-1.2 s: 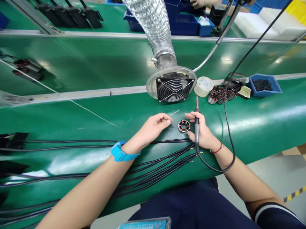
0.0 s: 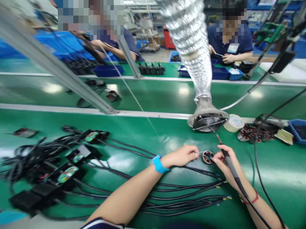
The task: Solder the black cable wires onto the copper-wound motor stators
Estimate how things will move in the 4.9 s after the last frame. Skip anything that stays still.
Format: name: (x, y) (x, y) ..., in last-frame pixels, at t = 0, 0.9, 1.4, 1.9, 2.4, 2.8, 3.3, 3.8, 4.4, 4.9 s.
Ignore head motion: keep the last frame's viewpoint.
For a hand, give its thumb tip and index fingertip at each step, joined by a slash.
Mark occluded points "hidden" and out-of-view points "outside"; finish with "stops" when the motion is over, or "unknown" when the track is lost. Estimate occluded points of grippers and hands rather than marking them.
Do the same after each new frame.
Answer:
soldering iron: (230, 164) (228, 165) (228, 165) (225, 162) (236, 171) (237, 172) (234, 171) (228, 175) (244, 183) (243, 189)
black cable: (140, 154) (140, 154) (140, 154) (147, 157) (151, 160) (151, 161) (149, 161) (149, 160) (146, 165) (148, 165)
thin silver solder wire: (141, 108) (148, 101) (148, 123) (158, 132) (163, 128) (164, 131) (163, 130) (163, 133) (164, 134) (167, 137)
left hand: (198, 156)/(197, 159) (199, 155)/(198, 156) (197, 155)/(195, 158) (205, 166)/(203, 165) (203, 165)/(203, 165) (206, 169)/(206, 171) (206, 163)/(201, 173) (211, 172)/(206, 174) (205, 154)/(203, 157) (203, 152)/(203, 156)

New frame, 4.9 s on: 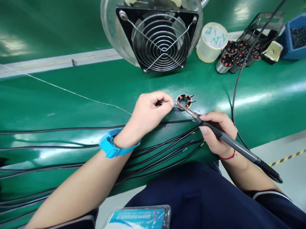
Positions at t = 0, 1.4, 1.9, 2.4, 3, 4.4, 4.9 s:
soldering iron: (222, 135) (198, 112) (199, 111) (195, 110) (198, 108) (226, 113) (237, 138)
black cable: (84, 147) (85, 148) (90, 146) (86, 149) (87, 151) (89, 143) (103, 133)
thin silver solder wire: (76, 95) (82, 97) (91, 102) (83, 102) (84, 98) (92, 95) (113, 97)
left hand: (172, 103)/(172, 108) (170, 102)/(173, 105) (172, 102)/(173, 105) (172, 104)/(168, 106) (176, 103)/(171, 106) (181, 102)/(178, 105) (182, 102)/(181, 106)
right hand: (199, 128)/(198, 120) (183, 110)/(179, 90) (185, 105)/(183, 90) (182, 105)/(176, 87) (184, 104)/(183, 85) (208, 100)/(204, 83) (215, 129)/(216, 121)

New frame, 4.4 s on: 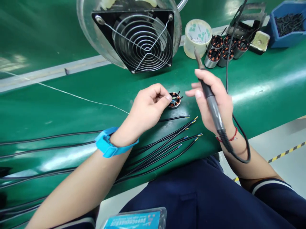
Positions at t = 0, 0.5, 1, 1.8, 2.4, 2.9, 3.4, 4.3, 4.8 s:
soldering iron: (212, 104) (224, 127) (221, 128) (209, 117) (194, 98) (194, 97) (197, 97) (221, 111) (223, 113)
black cable: (81, 144) (100, 133) (106, 131) (106, 131) (101, 134) (94, 135) (92, 136) (101, 133) (102, 132)
thin silver solder wire: (76, 97) (99, 98) (104, 100) (104, 101) (99, 100) (93, 97) (91, 87) (100, 98) (103, 98)
left hand: (171, 98)/(167, 102) (171, 99)/(171, 103) (174, 96)/(169, 102) (172, 97)/(170, 103) (172, 97)/(169, 103) (172, 94)/(168, 99) (172, 98)/(172, 103) (170, 94)/(170, 97) (169, 95)/(170, 97)
right hand: (194, 93)/(187, 76) (203, 121)/(202, 113) (201, 122)/(199, 114) (195, 114)/(192, 98) (185, 103)/(179, 80) (176, 98)/(173, 79) (180, 96)/(179, 77) (204, 107)/(197, 103) (201, 109)/(194, 103)

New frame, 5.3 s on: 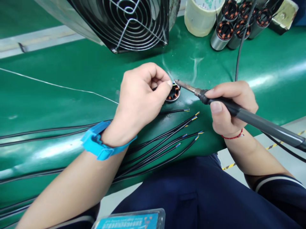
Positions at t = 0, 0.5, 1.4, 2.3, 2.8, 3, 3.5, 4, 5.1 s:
soldering iron: (239, 113) (228, 103) (200, 83) (196, 93) (199, 92) (201, 86) (199, 93) (189, 102) (192, 98)
copper-wound motor stator: (173, 92) (173, 92) (171, 94) (174, 98) (174, 97) (173, 95) (171, 93) (167, 92) (171, 94)
black cable: (74, 134) (74, 135) (58, 140) (37, 147) (40, 147) (40, 148) (39, 150) (45, 144) (48, 143)
thin silver solder wire: (69, 88) (68, 88) (44, 79) (37, 71) (39, 73) (35, 72) (33, 78) (39, 74) (29, 72)
left hand: (167, 84)/(168, 87) (168, 82)/(168, 86) (168, 88)/(168, 88) (168, 95)/(167, 99) (167, 93)/(165, 96) (166, 89)/(164, 94) (166, 86)/(163, 90) (164, 87)/(163, 91) (163, 84)/(167, 89)
right hand: (209, 104)/(198, 96) (203, 92)/(199, 75) (177, 88)/(177, 63) (174, 96)/(174, 69) (173, 93)/(173, 66) (177, 90)/(179, 62) (177, 93)/(180, 70) (171, 99)/(169, 82) (177, 89)/(169, 76)

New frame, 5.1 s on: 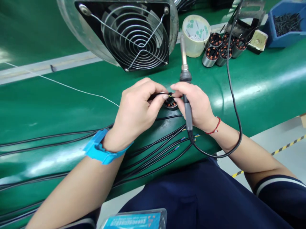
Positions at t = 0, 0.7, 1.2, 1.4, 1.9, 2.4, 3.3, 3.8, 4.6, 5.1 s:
soldering iron: (187, 105) (188, 100) (194, 100) (181, 107) (192, 101) (188, 107) (204, 100) (205, 104) (214, 98) (212, 72)
copper-wound motor stator: (171, 102) (168, 102) (173, 108) (172, 115) (175, 97) (171, 106) (143, 102) (112, 65) (114, 67) (114, 67)
black cable: (76, 140) (73, 142) (71, 141) (74, 134) (72, 136) (74, 134) outside (11, 160) (69, 140) (69, 140)
thin silver solder wire: (72, 88) (75, 90) (70, 84) (73, 75) (70, 83) (73, 84) outside hidden outside outside
left hand: (164, 94)/(167, 98) (165, 95)/(167, 98) (168, 102)/(171, 107) (171, 108)/(176, 114) (164, 101)/(165, 104) (164, 101)/(166, 104) (131, 92)/(132, 97) (33, 24)/(69, 38) (167, 112)/(168, 117) (167, 111)/(170, 115)
right hand: (175, 98)/(169, 88) (172, 99)/(173, 82) (174, 100)/(175, 80) (171, 106)/(163, 94) (177, 96)/(175, 83) (170, 101)/(167, 87) (188, 96)/(187, 78) (190, 98)/(187, 83) (202, 91)/(196, 80) (207, 72)/(204, 62)

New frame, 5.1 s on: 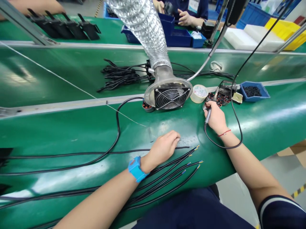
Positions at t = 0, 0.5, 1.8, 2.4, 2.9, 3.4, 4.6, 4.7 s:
soldering iron: (209, 113) (195, 137) (175, 146) (185, 139) (190, 137) (189, 139) (203, 141) (203, 142)
copper-wound motor stator: (207, 106) (181, 134) (173, 137) (177, 138) (179, 136) (181, 135) (185, 134) (185, 134)
black cable: (115, 152) (115, 152) (115, 152) (115, 152) (115, 152) (115, 152) (108, 154) (108, 154)
thin silver solder wire: (91, 95) (92, 108) hidden hidden (120, 119) (104, 122) (126, 122) (126, 124)
left hand: (177, 139)/(179, 142) (173, 130)/(173, 127) unknown
right hand: (205, 113)/(203, 106) (186, 140)/(188, 127) (167, 142)/(167, 129) (178, 133)/(179, 121) (178, 137)/(180, 122) (178, 142)/(179, 125) (189, 138)/(193, 124) (189, 138)/(192, 126)

